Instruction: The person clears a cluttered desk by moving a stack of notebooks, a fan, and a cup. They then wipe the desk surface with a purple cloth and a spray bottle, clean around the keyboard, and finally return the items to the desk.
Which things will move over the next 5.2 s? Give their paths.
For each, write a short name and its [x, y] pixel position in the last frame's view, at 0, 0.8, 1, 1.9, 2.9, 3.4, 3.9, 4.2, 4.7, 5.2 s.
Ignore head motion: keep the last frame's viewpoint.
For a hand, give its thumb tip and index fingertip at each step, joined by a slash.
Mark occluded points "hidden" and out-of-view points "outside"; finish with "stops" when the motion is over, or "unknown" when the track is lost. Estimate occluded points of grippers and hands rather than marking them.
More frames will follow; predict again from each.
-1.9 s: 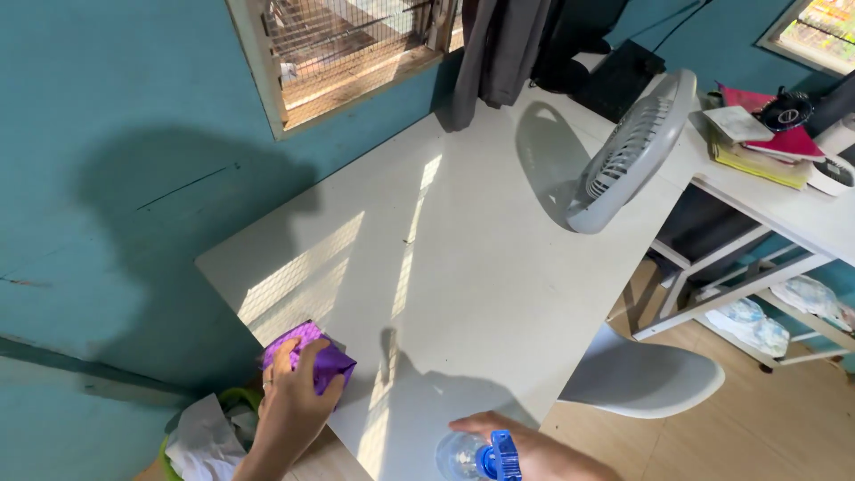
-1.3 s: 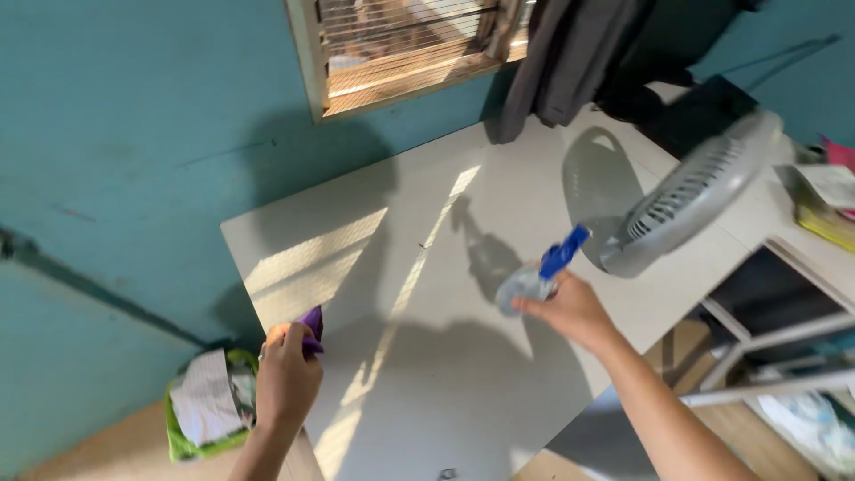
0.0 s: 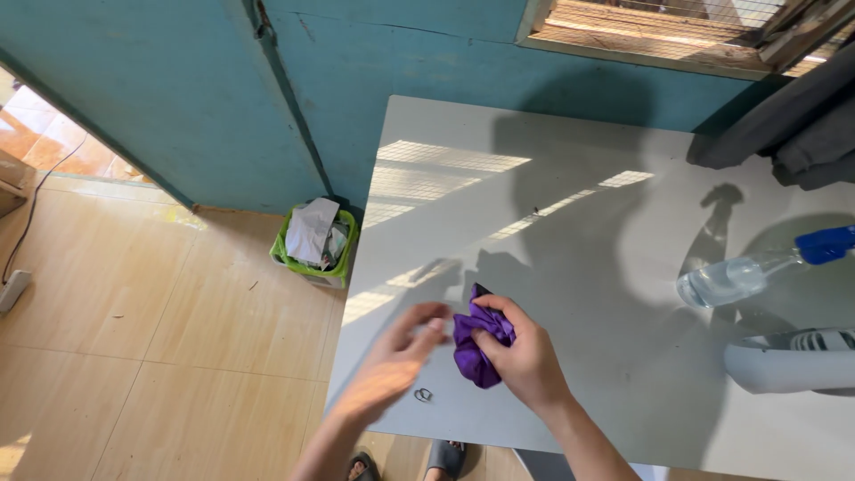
purple cloth: [481, 341] [494, 259] [355, 321] [485, 190] [433, 157] [526, 134] [483, 102] [599, 134] [478, 101] [522, 125]
left hand: [430, 327]/[438, 320] [323, 299]/[336, 293] [302, 299]/[324, 292] [341, 239]/[361, 239] [361, 217]/[362, 218] [373, 221]/[365, 220] [371, 233]/[361, 224] [374, 230]/[362, 224] [378, 233]/[365, 226] [388, 218]/[374, 215]
right hand: [472, 332]/[473, 305] [485, 268]/[475, 241] [334, 361]/[330, 320] [478, 209]/[469, 186] [436, 181]/[420, 155] [517, 135]/[519, 121] [467, 120]/[462, 105] [595, 138]/[600, 120] [469, 121]/[468, 127] [515, 153]/[510, 143]

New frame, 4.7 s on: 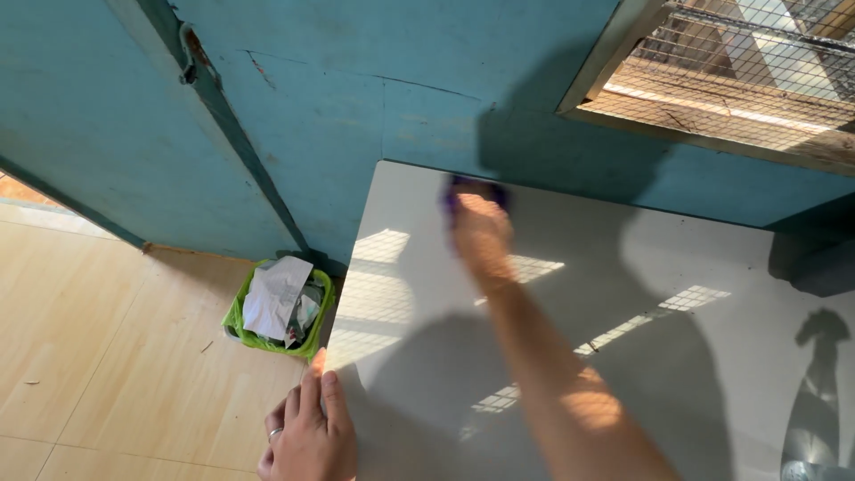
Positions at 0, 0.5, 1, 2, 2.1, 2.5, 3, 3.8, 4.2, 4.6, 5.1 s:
grey portable fan: outside outside outside outside outside outside outside outside outside outside [720, 284]
purple cloth: [476, 200] [537, 281] [668, 347] [467, 476] [506, 457] [540, 451] [699, 450] outside stops
clear spray bottle with blue trigger: [815, 473] [815, 473] [815, 473] [815, 473] [815, 473] [815, 473] [815, 473] [815, 473] outside [829, 421] [435, 388]
left hand: [330, 384]/[316, 361] [341, 378]/[326, 357] [338, 380]/[323, 357] outside/[367, 438] outside/[352, 447] outside/[305, 473] outside outside outside outside outside/[502, 458]
right hand: [463, 212]/[461, 218] [526, 288]/[520, 273] [658, 351]/[657, 312] outside outside/[491, 468] outside/[531, 479] outside/[686, 455] outside outside outside outside

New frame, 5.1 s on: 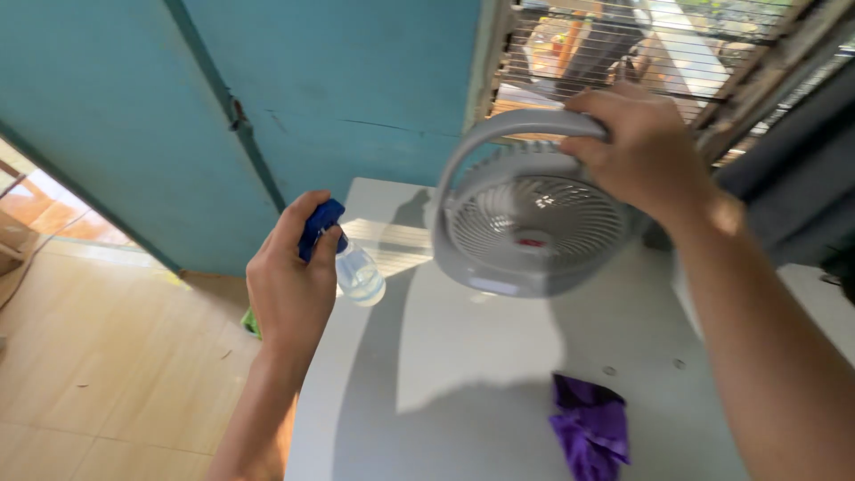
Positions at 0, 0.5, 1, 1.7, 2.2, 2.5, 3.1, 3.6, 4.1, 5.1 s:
grey portable fan: [534, 211] [391, 180] [375, 182] stops
purple cloth: [589, 425] [589, 425] [589, 425] [547, 392] [608, 371] [430, 431] [546, 338] [605, 280] [542, 245] [597, 236]
clear spray bottle with blue trigger: [345, 257] [312, 257] [312, 254] [318, 250] stops
left hand: [333, 226]/[320, 191] [278, 229]/[267, 197] [284, 240]/[269, 194] [380, 407]/[367, 371] [380, 408]/[376, 376] [379, 404]/[376, 377] [461, 382]/[448, 358] [487, 382]/[463, 353] [491, 380]/[467, 353] [497, 379]/[470, 352]
right hand: [560, 144]/[568, 101] [370, 119]/[362, 86] [428, 220]/[421, 177] [553, 431]/[537, 406] [606, 391]/[588, 362] [430, 472]/[404, 445] [545, 354]/[550, 340] [593, 298]/[584, 273] [540, 269]/[531, 254] [586, 262]/[594, 236]

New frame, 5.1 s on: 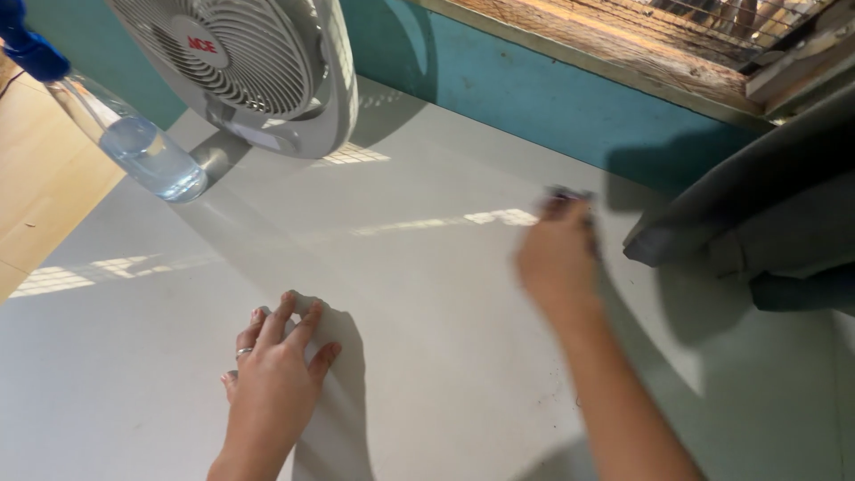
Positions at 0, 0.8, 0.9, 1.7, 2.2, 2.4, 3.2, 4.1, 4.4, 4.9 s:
purple cloth: [568, 204] [470, 250] [463, 256] [798, 332] [803, 230] [737, 223] [618, 238] [827, 325] [742, 347] [690, 269]
dark grey curtain: [761, 214] [761, 214] [761, 214] outside [733, 69] [712, 66] [745, 81] [826, 159] stops
left hand: [337, 351]/[321, 306] [344, 341]/[328, 302] [341, 341]/[324, 302] outside/[799, 89] [714, 56]/[705, 26] [731, 18]/[701, 0] [756, 75]/[728, 51] [616, 233]/[579, 194] [535, 289]/[513, 272] [379, 388]/[382, 373]
right hand: [538, 235]/[563, 202] [450, 290]/[459, 248] [439, 285]/[444, 241] [817, 324]/outside [779, 266]/[815, 224] [719, 253]/[715, 223] [641, 266]/[606, 250] [827, 365]/[825, 318] [745, 403]/[724, 351] [693, 292]/[678, 260]

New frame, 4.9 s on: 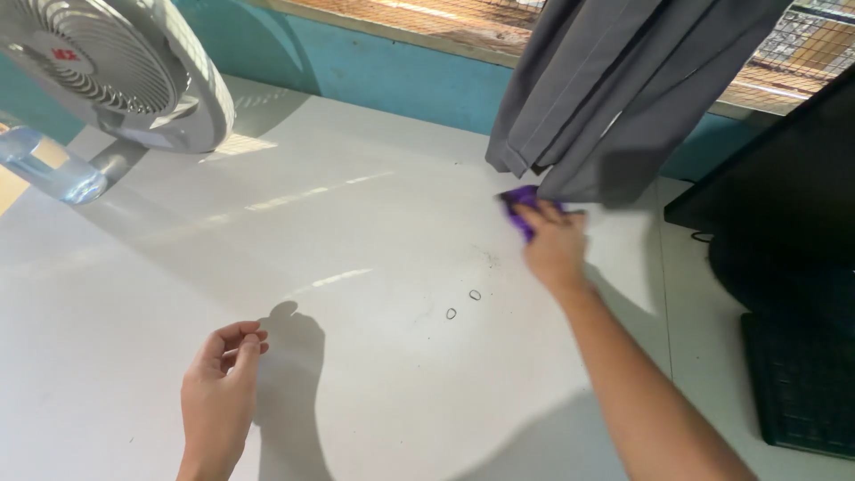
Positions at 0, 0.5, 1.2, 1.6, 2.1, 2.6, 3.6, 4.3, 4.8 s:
purple cloth: [526, 210] [514, 226] [563, 280] [471, 344] [618, 338] [669, 331] [392, 370] [381, 448] outside
left hand: [251, 342]/[258, 332] [247, 349]/[247, 339] [252, 350]/[258, 339] [257, 353]/[265, 342] [282, 384]/[284, 370] outside outside outside outside
right hand: [533, 229]/[517, 204] [539, 238]/[510, 216] [590, 303]/[563, 273] [510, 368]/[477, 337] [620, 363]/[608, 336] [651, 351]/[654, 320] [435, 377]/[393, 367] [433, 453]/[377, 459] outside

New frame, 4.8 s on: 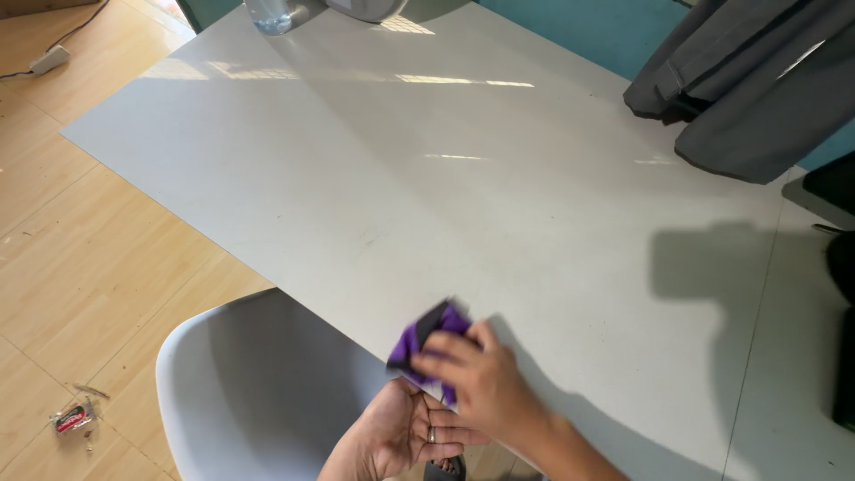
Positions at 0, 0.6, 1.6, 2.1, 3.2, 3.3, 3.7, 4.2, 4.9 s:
purple cloth: [427, 345] [474, 351] [536, 387] [434, 384] [560, 269] [540, 243] [195, 260] [191, 193] [148, 33]
left hand: [426, 372]/[469, 406] [449, 397]/[485, 423] [451, 405]/[496, 426] [433, 372]/[469, 399] [299, 324]/[340, 320] [276, 320]/[318, 312] [224, 292]/[260, 287] [158, 246]/[202, 244] [70, 99]/[87, 92]
right hand: [454, 378]/[420, 362] [496, 389]/[466, 365] [572, 424]/[528, 368] [448, 425]/[426, 368] [566, 264]/[579, 237] [525, 242]/[557, 226] [232, 265]/[205, 239] [192, 206]/[192, 181] [146, 3]/[148, 13]

